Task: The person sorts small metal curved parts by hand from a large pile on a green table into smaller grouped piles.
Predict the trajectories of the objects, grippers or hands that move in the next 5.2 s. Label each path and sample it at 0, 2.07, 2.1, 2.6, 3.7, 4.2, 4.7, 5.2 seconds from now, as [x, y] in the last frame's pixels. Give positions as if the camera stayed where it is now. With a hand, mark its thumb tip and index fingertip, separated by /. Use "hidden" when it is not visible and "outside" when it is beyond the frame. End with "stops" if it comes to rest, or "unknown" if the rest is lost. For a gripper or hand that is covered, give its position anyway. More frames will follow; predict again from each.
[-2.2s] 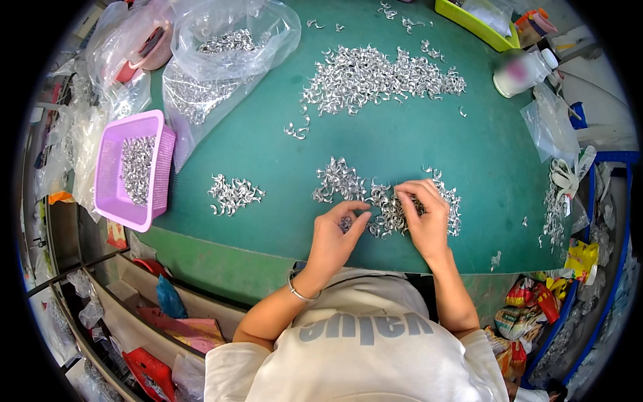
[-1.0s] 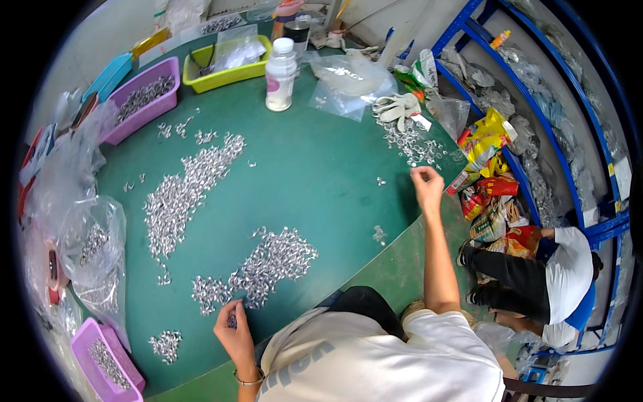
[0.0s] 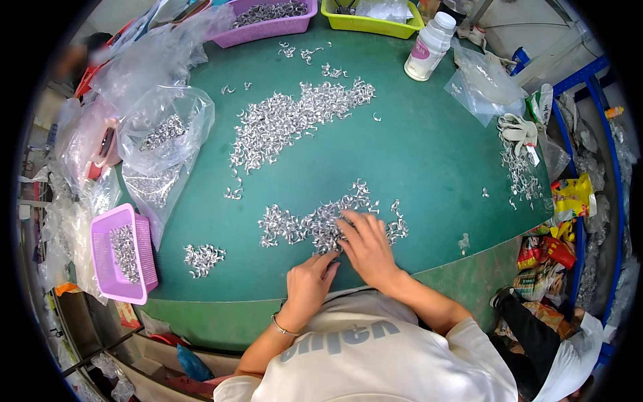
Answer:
handful of small curved metal parts: hidden [323, 276] [322, 276] [320, 281] [298, 277] [325, 270] hidden hidden
small curved metal part: hidden hidden hidden hidden [367, 234] [361, 256] [483, 185] hidden
left hand: [333, 264]/[333, 255] [355, 270]/[351, 259] [355, 271]/[352, 260] [353, 273]/[352, 263] [317, 263]/[310, 250] [352, 262]/[350, 250] [377, 258]/[380, 245] [365, 248]/[369, 239]
right hand: [345, 243]/[342, 222] [364, 268]/[359, 257] [363, 269]/[359, 258] [362, 274]/[363, 262] [370, 238]/[370, 234] [365, 258]/[365, 249] [485, 188]/[487, 186] [396, 237]/[400, 222]

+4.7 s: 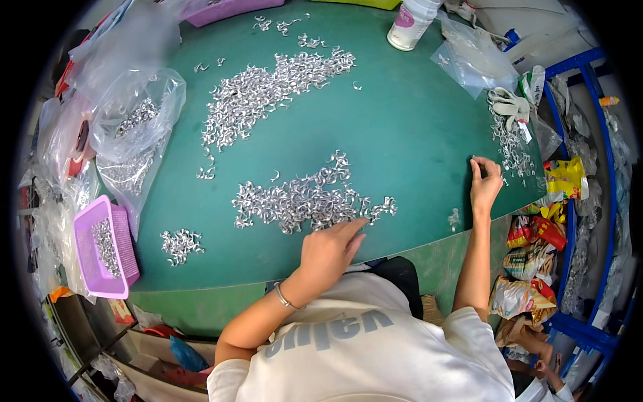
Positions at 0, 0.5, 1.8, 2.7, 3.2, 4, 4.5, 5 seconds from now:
small curved metal part: hidden hidden hidden hidden [384, 205] [388, 194] [371, 233] [370, 236]
left hand: [359, 236]/[362, 221] [347, 225]/[351, 216] [362, 235]/[362, 227] [369, 242]/[373, 239] [338, 235]/[345, 249] [353, 234]/[362, 236] [363, 234]/[364, 227] [362, 241]/[365, 229]
right hand: [474, 161]/[476, 159] [379, 213]/[383, 197] [374, 236]/[374, 222] [374, 245]/[380, 233] [385, 212]/[388, 200] [393, 202]/[394, 196] [376, 237]/[378, 225] [375, 241]/[377, 229]

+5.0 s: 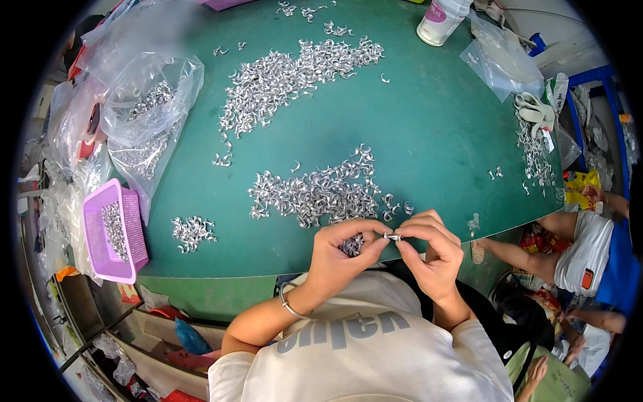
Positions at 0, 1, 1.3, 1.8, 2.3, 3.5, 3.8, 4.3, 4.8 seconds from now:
handful of small curved metal parts: [352, 245] [348, 253] [321, 242] [199, 246] [342, 247] [342, 264] [341, 256] [342, 243] [344, 258]
small curved metal part: [393, 237] [391, 243] [356, 230] [200, 222] hidden hidden hidden hidden hidden
small curved metal part: [409, 208] [409, 208] [409, 208] [404, 202] [379, 241] [373, 249] hidden hidden hidden
small curved metal part: hidden hidden hidden hidden [400, 205] [400, 205] [404, 204] [383, 237] [376, 240]
left hand: [383, 241]/[387, 229] [379, 248]/[385, 237] [348, 234]/[350, 225] [207, 228]/[202, 221] [372, 248]/[371, 235] [362, 241]/[364, 247] [350, 236]/[358, 240] [375, 243]/[374, 232] [361, 236]/[367, 240]
right hand: [397, 243]/[400, 231] [396, 248]/[401, 241] [414, 225]/[420, 211] [409, 210]/[412, 203] [388, 244]/[391, 237] [389, 238]/[390, 231] [412, 211]/[416, 203] [389, 240]/[389, 235] [388, 238]/[389, 237]

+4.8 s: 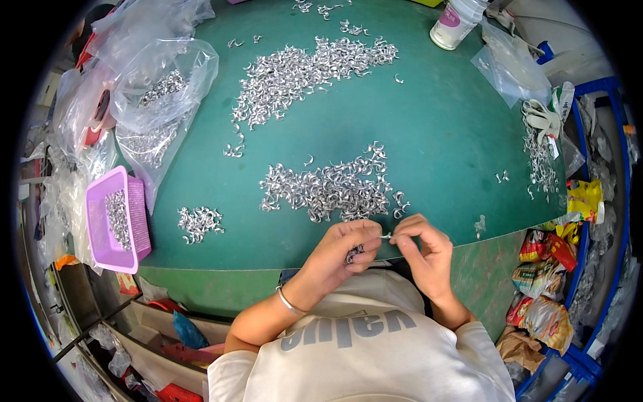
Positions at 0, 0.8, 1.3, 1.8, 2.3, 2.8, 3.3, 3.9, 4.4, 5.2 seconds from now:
handful of small curved metal parts: [354, 253] [357, 241] [354, 246] [347, 250] [349, 239] [355, 239] [349, 252] [328, 248] [216, 241] hidden
small curved metal part: hidden [393, 234] [392, 242] [369, 236] hidden hidden hidden hidden hidden hidden
small curved metal part: hidden hidden hidden hidden [408, 207] [391, 234] [392, 246] [367, 240] [222, 215] hidden
left hand: [372, 232]/[378, 236] [386, 242]/[387, 231] [386, 250]/[382, 244] [360, 226]/[365, 236] [373, 229]/[383, 235] [384, 244]/[384, 231] [381, 251]/[384, 242] [353, 240]/[356, 231] [223, 221]/[223, 219] [361, 226]/[372, 226]
right hand: [398, 235]/[399, 234] [397, 237]/[396, 231] [394, 247]/[393, 238] [410, 224]/[409, 214] [411, 215]/[415, 208] [398, 238]/[394, 231] [396, 251]/[399, 241] [396, 240]/[403, 222] [407, 206]/[407, 201] [411, 215]/[414, 210]

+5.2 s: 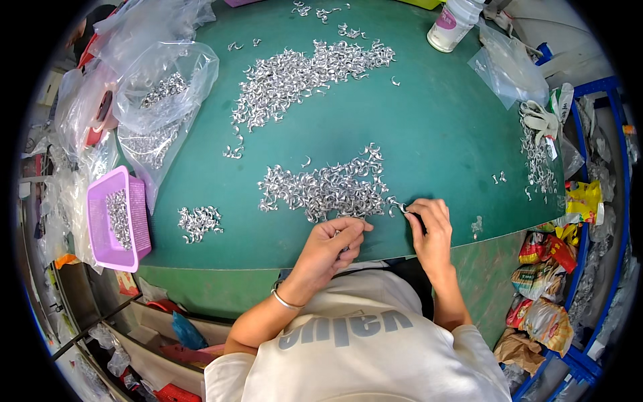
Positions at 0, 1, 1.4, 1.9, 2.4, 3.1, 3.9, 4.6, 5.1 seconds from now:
handful of small curved metal parts: hidden [352, 256] [353, 251] [356, 238] [355, 241] [354, 240] [350, 237] [353, 241] [350, 251]
small curved metal part: [402, 208] [377, 243] hidden hidden hidden hidden hidden hidden hidden
small curved metal part: hidden [392, 213] [394, 208] [388, 233] [388, 239] [382, 244] hidden hidden hidden
left hand: [358, 226]/[369, 226] [369, 236]/[373, 243] [366, 230]/[376, 238] [379, 236]/[382, 228] [376, 238]/[383, 234] [376, 242]/[378, 243] [376, 234]/[383, 226] [376, 244]/[379, 243] [377, 249]/[377, 241]
right hand: [408, 216]/[411, 211] [398, 226]/[398, 221] [400, 213]/[403, 208] [393, 237]/[396, 228] [391, 246]/[396, 235] [393, 238]/[389, 230] [390, 229]/[389, 218] [391, 241]/[387, 229] [390, 239]/[385, 229]

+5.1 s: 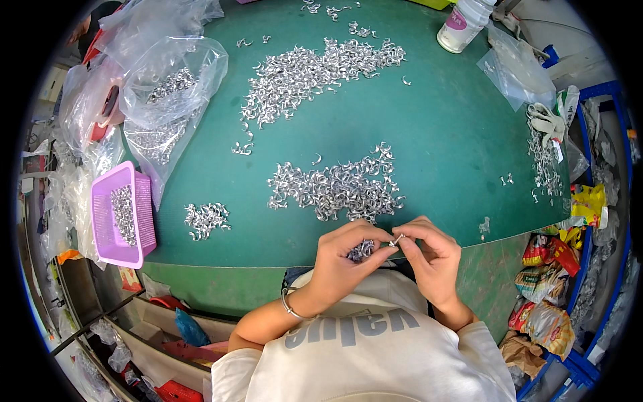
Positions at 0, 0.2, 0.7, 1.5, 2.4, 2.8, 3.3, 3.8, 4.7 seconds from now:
handful of small curved metal parts: [361, 250] [358, 244] [360, 249] [361, 259] [367, 251] [269, 177] hidden hidden hidden
pile of small curved metal parts: [338, 187] [338, 187] [338, 187] [338, 187] [338, 187] [338, 187] [338, 187] [344, 187] [371, 166]
left hand: [388, 248]/[388, 241] [386, 245]/[387, 239] [390, 248]/[389, 239] [385, 240]/[396, 244] [380, 237]/[391, 237] [261, 152]/[274, 148] [168, 88]/[171, 84] [300, 185]/[283, 147] [341, 185]/[321, 147]
right hand: [401, 239]/[396, 228] [403, 237]/[398, 226] [399, 241]/[396, 229] [396, 246]/[395, 235] [394, 245]/[393, 237] [402, 223]/[397, 218] [399, 217]/[395, 211] [390, 223]/[403, 159] [391, 198]/[400, 164]

